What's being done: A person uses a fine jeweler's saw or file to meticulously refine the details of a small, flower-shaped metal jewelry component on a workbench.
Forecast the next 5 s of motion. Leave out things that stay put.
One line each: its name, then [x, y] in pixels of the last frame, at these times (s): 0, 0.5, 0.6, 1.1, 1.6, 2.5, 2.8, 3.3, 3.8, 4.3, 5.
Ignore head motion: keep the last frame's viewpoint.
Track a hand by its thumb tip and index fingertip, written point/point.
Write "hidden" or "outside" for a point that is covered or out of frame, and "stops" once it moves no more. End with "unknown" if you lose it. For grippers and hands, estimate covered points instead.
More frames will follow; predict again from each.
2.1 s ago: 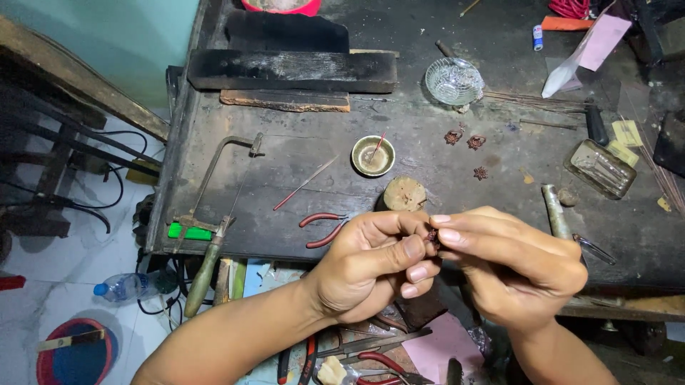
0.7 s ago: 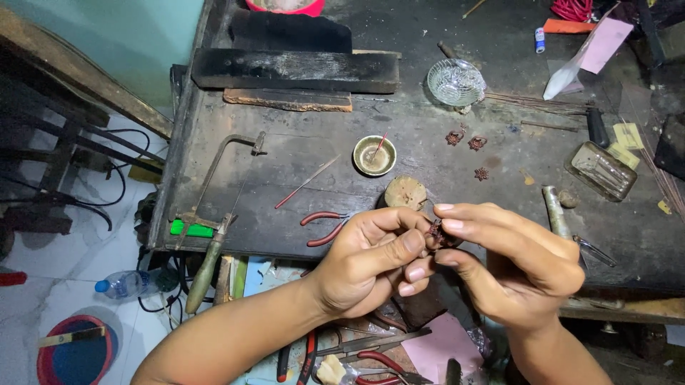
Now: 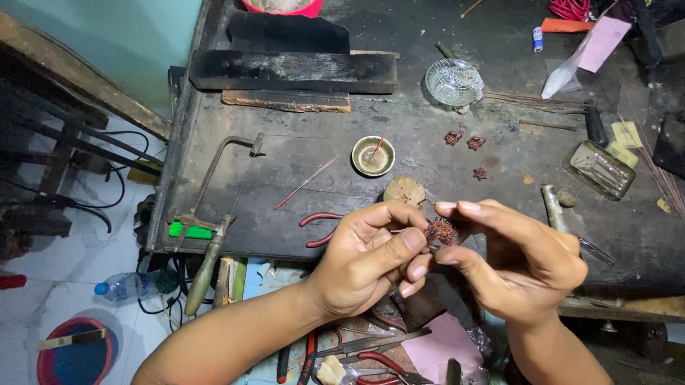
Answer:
copper flower-shaped ring: [441, 232] [438, 232] [440, 232] [439, 228] [436, 226] [431, 222] [432, 226] [433, 231] [434, 231] [433, 243] [432, 247]
left hand: [419, 240]/[424, 231] [421, 232]/[438, 227] [423, 233]/[437, 231] [421, 230]/[440, 219] [418, 226]/[434, 220] [415, 228]/[423, 225] [417, 229]/[428, 226] [420, 234]/[429, 236] [414, 231]/[420, 228] [414, 236]/[420, 232] [409, 235]/[419, 237]
right hand: [440, 252]/[468, 210] [419, 263]/[440, 216] [419, 263]/[439, 217] [415, 257]/[441, 210] [419, 246]/[437, 209] [421, 239]/[450, 211] [414, 244]/[446, 212] [423, 243]/[443, 220] [441, 242]/[457, 236] [447, 237]/[452, 237] [447, 241]/[449, 239]

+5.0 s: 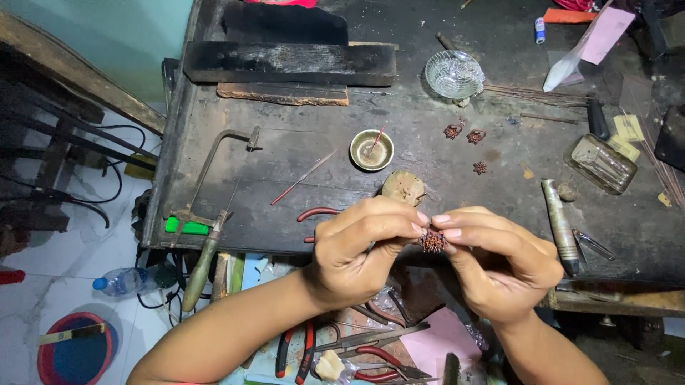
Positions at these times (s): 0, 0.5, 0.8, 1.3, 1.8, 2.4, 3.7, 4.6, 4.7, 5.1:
copper flower-shaped ring: [432, 242] [432, 241] [430, 234] [433, 228] [433, 226] [438, 228] [437, 229] [433, 220] stops
left hand: [409, 230]/[419, 232] [410, 232]/[418, 233] [410, 226]/[414, 223] [418, 230]/[423, 224] [415, 229]/[422, 219] [425, 249]/[432, 237] [421, 254]/[432, 243] [411, 235]/[416, 222] [412, 233]/[415, 220] [411, 229]/[415, 219]
right hand: [447, 236]/[449, 234] [444, 238]/[449, 235] [439, 245]/[465, 227] [429, 254]/[440, 217] [428, 248]/[446, 218] [447, 232]/[450, 222] [448, 234]/[449, 226] [435, 235]/[459, 202] [436, 234]/[457, 203] [432, 234]/[445, 207]

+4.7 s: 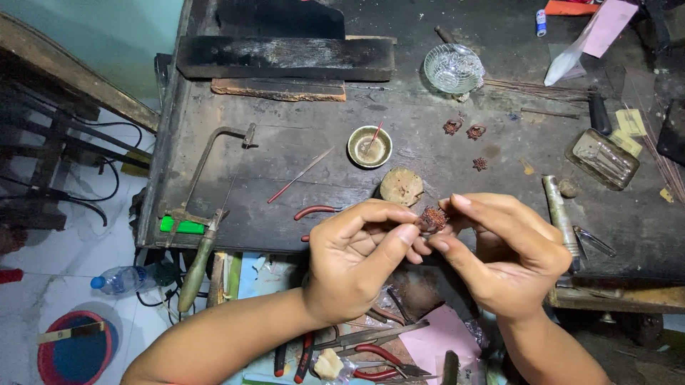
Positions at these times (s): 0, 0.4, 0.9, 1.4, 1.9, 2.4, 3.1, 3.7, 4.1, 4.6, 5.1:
left hand: [411, 233]/[414, 220] [409, 228]/[414, 218] [414, 229]/[422, 219] [414, 226]/[423, 217] [419, 239]/[419, 228] [425, 250]/[426, 236] [425, 252]/[429, 243] [424, 247]/[418, 232] [409, 228]/[412, 213] [412, 228]/[417, 217] [411, 227]/[419, 219]
right hand: [435, 234]/[457, 202] [431, 234]/[444, 206] [428, 242]/[443, 209] [427, 239]/[443, 210] [447, 224]/[448, 214] [445, 229]/[447, 224] [446, 234]/[449, 229] [438, 234]/[454, 207] [438, 228]/[464, 196] [419, 239]/[442, 202] [421, 241]/[440, 207]

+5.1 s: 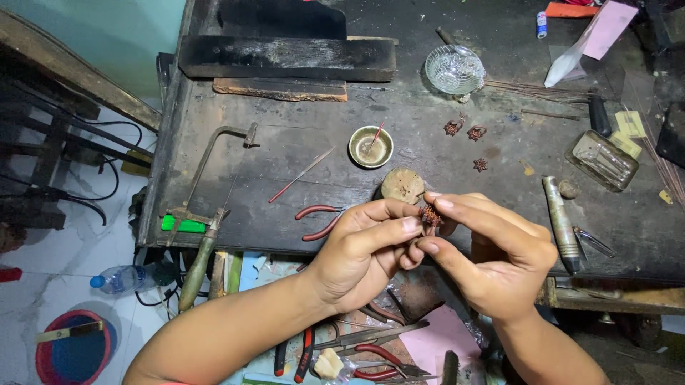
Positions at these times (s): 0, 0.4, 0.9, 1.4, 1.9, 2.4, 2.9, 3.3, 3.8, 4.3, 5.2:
copper flower-shaped ring: [430, 218] [429, 219] [427, 216] [425, 214] [424, 214] [432, 204] [435, 217] [434, 220] [427, 219] [429, 225] [423, 244]
left hand: [412, 226]/[419, 218] [413, 226]/[419, 220] [409, 221]/[417, 209] [410, 219]/[416, 210] [408, 219]/[413, 207] [413, 223]/[420, 209] [414, 220]/[423, 212] [416, 221]/[426, 221] [417, 220]/[431, 220] [415, 223]/[426, 220] [388, 185]/[397, 186]
right hand: [422, 240]/[440, 205] [421, 241]/[441, 206] [416, 240]/[441, 200] [417, 235]/[435, 204] [416, 234]/[439, 197] [423, 221]/[447, 196] [434, 215]/[464, 193] [417, 237]/[466, 206] [412, 235]/[464, 203] [415, 247]/[455, 199] [423, 240]/[453, 202]

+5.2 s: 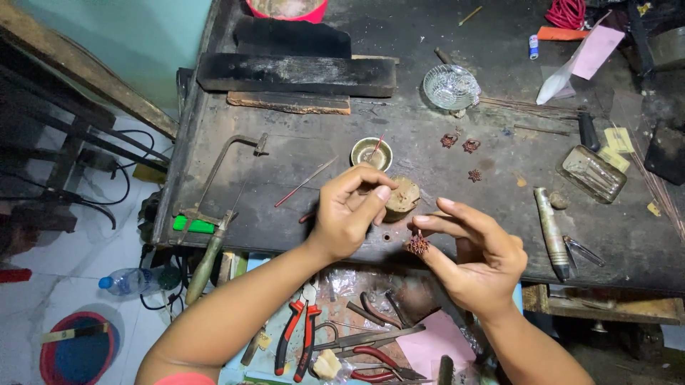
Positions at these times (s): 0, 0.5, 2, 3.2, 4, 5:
copper flower-shaped ring: [416, 244] [416, 236] [417, 233] [428, 229] [430, 225] [428, 224]
left hand: [386, 189]/[394, 191] [388, 193]/[398, 191] [412, 226]/[409, 215] [416, 245]/[416, 235] [418, 247]/[423, 236] [415, 247]/[422, 239]
right hand: [417, 241]/[444, 205] [416, 233]/[442, 200] [427, 233]/[450, 218] [436, 242]/[440, 226] [434, 234]/[438, 225] [434, 234]/[436, 226]

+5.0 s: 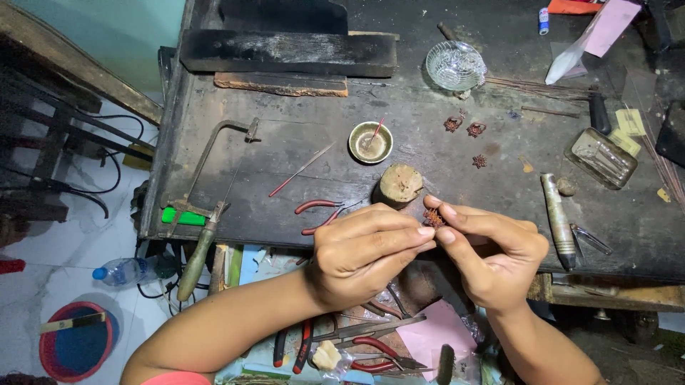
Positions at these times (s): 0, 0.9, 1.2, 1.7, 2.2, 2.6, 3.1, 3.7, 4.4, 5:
left hand: [421, 243]/[428, 235] [421, 240]/[428, 232] [426, 243]/[428, 231] [422, 238]/[420, 227] [414, 228]/[421, 216] [414, 229]/[422, 217] [411, 227]/[417, 218] [424, 242]/[425, 232] stops
right hand: [439, 227]/[441, 219] [438, 225]/[441, 216] [439, 225]/[444, 211] [437, 232]/[449, 203] [424, 242]/[450, 210] [420, 246]/[446, 214] [436, 231]/[443, 218] [443, 227]/[445, 219] stops

